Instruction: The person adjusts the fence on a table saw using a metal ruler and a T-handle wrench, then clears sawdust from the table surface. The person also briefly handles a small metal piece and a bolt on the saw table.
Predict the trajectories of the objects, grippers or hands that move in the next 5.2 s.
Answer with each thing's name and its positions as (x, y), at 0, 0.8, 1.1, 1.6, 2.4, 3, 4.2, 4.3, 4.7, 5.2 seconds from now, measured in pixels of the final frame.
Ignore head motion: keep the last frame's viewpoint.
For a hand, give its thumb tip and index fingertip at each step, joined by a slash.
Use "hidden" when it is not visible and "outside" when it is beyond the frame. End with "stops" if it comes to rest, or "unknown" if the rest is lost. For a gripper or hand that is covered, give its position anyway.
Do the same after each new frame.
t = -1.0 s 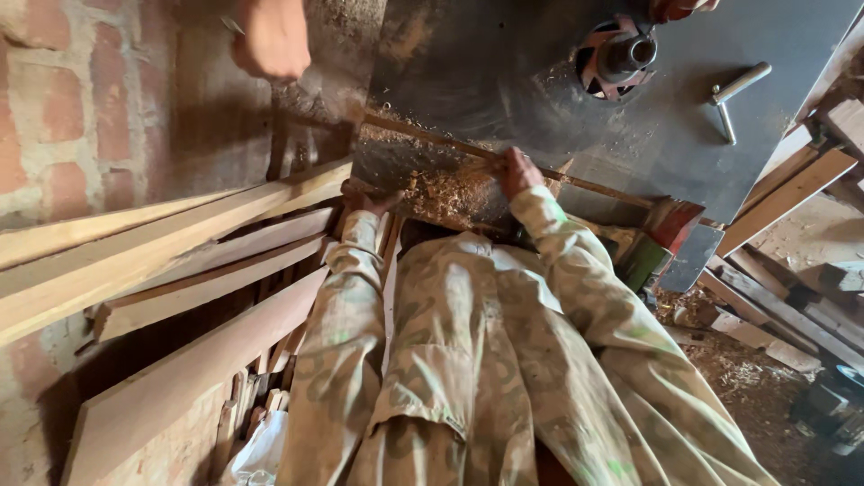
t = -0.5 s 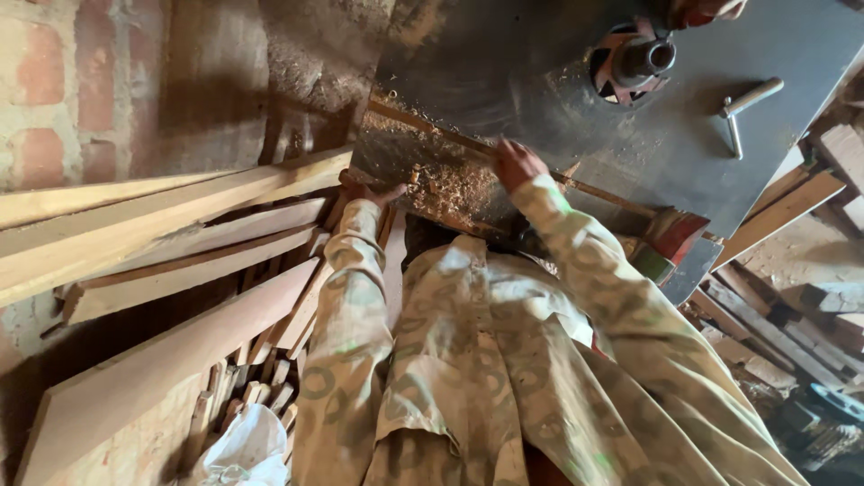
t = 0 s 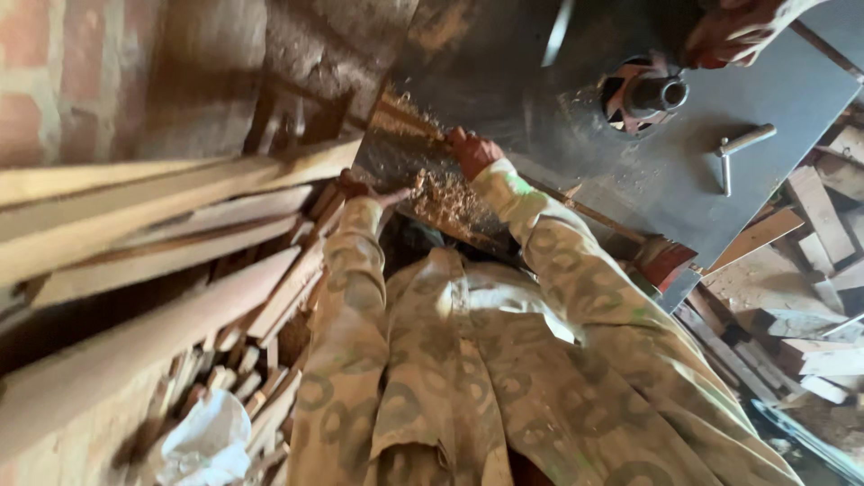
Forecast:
metal T-bolt with flat rectangular head: hidden hidden hidden hidden hidden hidden (401, 92) (402, 99) (427, 167) (436, 181)
left hand: (417, 192)/(340, 160) (421, 193)/(365, 196) (425, 192)/(349, 157) (427, 198)/(362, 157) (422, 186)/(344, 161) stops
right hand: (443, 141)/(447, 132) (473, 154)/(477, 146) (438, 137)/(447, 128) (459, 144)/(465, 134) (395, 119)/(391, 100) (367, 100)/(363, 75) (415, 79)/(409, 80) (421, 96)/(414, 96) (443, 168)/(419, 159) (433, 171)/(417, 178)

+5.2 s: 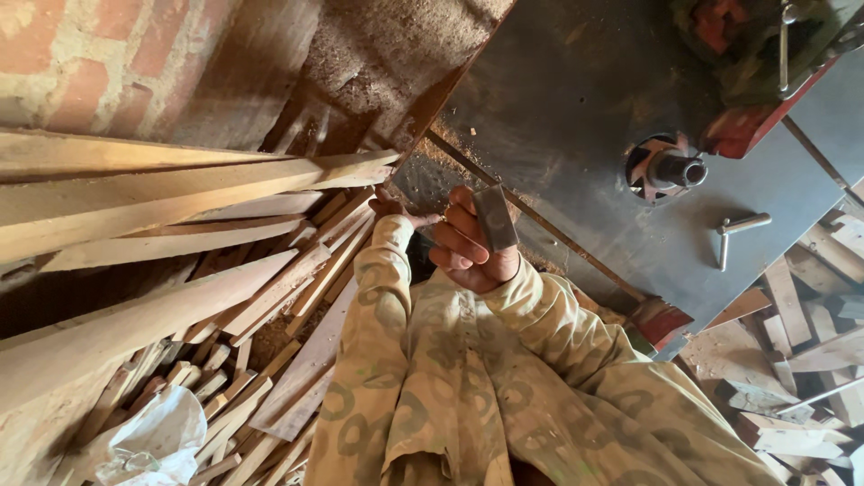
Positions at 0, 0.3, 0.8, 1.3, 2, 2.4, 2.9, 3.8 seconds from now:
metal T-bolt with flat rectangular head: (494, 217) (503, 164) (534, 165) (520, 169) (424, 107) (484, 187) (468, 176) (435, 153)
right hand: (494, 207)/(476, 211) (508, 195)/(489, 185) (533, 195)/(516, 189) (542, 191)/(529, 180) (427, 130)/(414, 115) (484, 195)/(491, 184) (455, 209)/(443, 175) (441, 161)/(447, 154)

